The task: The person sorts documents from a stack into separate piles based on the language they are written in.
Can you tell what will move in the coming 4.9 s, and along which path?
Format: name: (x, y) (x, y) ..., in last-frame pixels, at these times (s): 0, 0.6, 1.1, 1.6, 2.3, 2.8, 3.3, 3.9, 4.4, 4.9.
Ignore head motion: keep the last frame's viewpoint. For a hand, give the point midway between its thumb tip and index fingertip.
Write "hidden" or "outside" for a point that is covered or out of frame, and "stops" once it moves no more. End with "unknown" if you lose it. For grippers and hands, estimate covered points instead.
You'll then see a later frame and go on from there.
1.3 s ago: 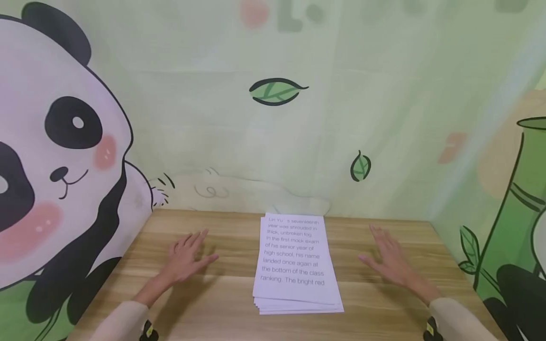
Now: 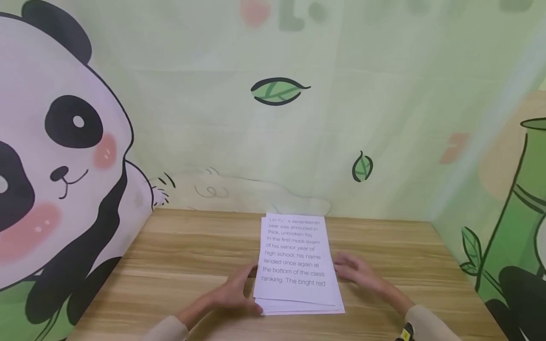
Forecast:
white sheet with English text: (295, 255) (296, 256) (294, 256) (295, 256) (294, 258) (296, 259) (296, 259) (277, 252) (251, 252) (229, 255)
left hand: (261, 277) (259, 274) (258, 268) (262, 259) (258, 259) (261, 260) (260, 257) (239, 249) (215, 249) (198, 252)
right hand: (328, 253) (325, 255) (323, 253) (320, 252) (319, 250) (322, 251) (322, 252) (306, 247) (282, 244) (263, 246)

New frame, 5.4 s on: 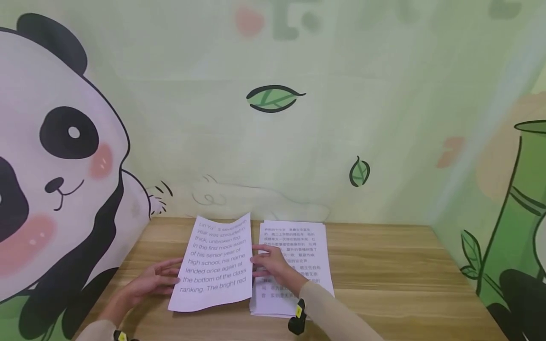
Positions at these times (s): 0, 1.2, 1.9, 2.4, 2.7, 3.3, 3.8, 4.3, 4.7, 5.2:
left hand: (187, 262) (173, 261) (216, 262) (248, 267) (254, 268) (259, 269) stops
right hand: (250, 247) (247, 250) (292, 251) (325, 257) (331, 260) (325, 258) (324, 264) (328, 262) (330, 262) (325, 266)

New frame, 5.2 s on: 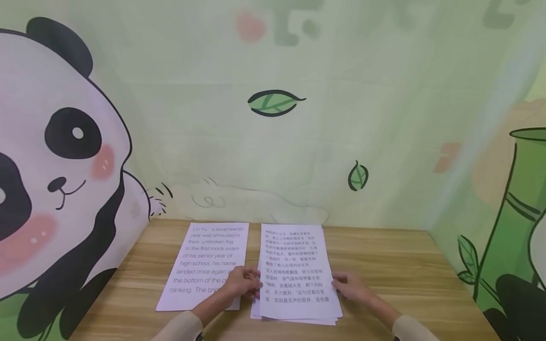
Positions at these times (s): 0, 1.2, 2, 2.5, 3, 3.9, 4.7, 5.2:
white sheet with Chinese text: (296, 268) (296, 269) (298, 268) (305, 262) (326, 265) (375, 274) (379, 271) (377, 269)
left hand: (259, 271) (259, 269) (261, 273) (266, 270) (286, 269) (331, 273) (338, 269) (320, 269)
right hand: (324, 269) (323, 264) (325, 270) (334, 270) (355, 272) (402, 281) (407, 274) (400, 273)

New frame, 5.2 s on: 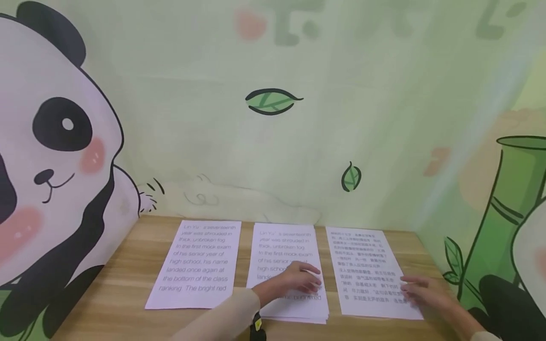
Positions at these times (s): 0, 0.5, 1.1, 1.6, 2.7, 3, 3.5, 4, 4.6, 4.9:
white sheet with English text: (285, 265) (285, 265) (285, 265) (285, 266) (285, 271) (285, 268) (279, 266) (259, 263) (224, 253) (210, 253)
left hand: (312, 268) (277, 263) (251, 261) (253, 268) (249, 266) (247, 269) (239, 271) (221, 268) (186, 256) (175, 256)
right hand: (389, 272) (347, 271) (325, 269) (315, 271) (313, 273) (313, 272) (308, 273) (290, 271) (258, 259) (244, 259)

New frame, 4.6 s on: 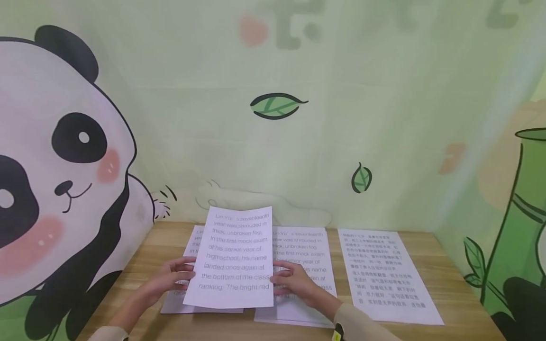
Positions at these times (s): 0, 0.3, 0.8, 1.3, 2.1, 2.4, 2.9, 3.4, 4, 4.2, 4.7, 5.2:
white sheet with English text: (235, 257) (222, 257) (215, 267) stops
left hand: (199, 260) (188, 260) (184, 264) (180, 261) (212, 248) (230, 251) (255, 262) (261, 272) stops
right hand: (269, 263) (255, 263) (246, 266) (246, 264) (288, 259) (309, 259) (329, 266) (326, 270) (327, 269) (327, 271) (327, 267) (326, 272)

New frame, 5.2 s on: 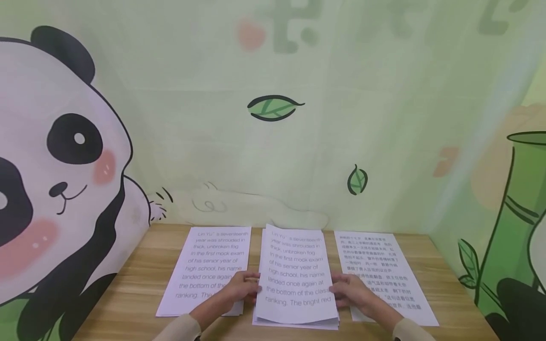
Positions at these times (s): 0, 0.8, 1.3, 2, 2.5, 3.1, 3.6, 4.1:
white sheet with English text: (296, 274) (286, 266) (266, 263) (230, 261) (214, 263) (212, 272) stops
left hand: (258, 273) (247, 272) (229, 270) (194, 270) (179, 271) (178, 274) (175, 270) (191, 265)
right hand: (323, 274) (316, 273) (299, 272) (264, 266) (247, 266) (243, 271) (243, 266) (261, 264)

